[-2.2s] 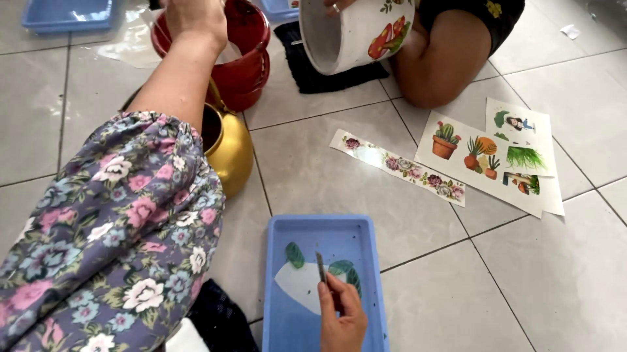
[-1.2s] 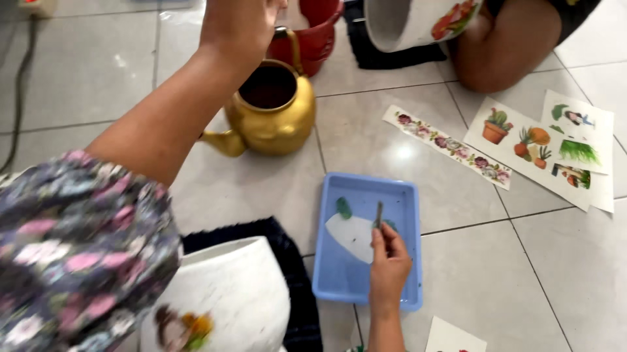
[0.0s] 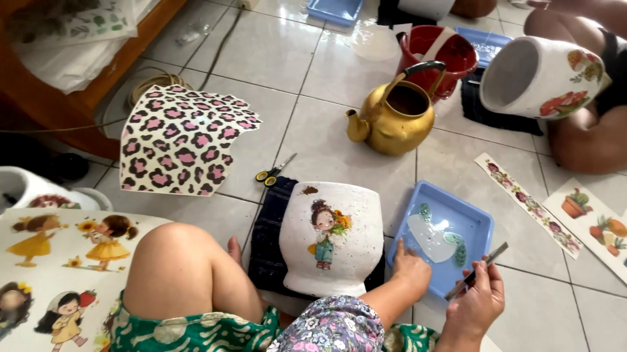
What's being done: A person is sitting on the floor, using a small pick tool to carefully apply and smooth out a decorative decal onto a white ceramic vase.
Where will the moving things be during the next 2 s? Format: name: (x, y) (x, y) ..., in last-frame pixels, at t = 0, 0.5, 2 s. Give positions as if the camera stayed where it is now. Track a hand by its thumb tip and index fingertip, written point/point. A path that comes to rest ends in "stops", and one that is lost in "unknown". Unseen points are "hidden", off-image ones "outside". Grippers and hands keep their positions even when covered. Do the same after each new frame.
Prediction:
small metal pick tool: (476, 272) (423, 265) hidden
left hand: (417, 283)/(415, 266) (396, 214)/(417, 208) (299, 198)/(295, 199)
right hand: (485, 266)/(486, 261) (423, 257)/(425, 248) (383, 276)/(383, 271)

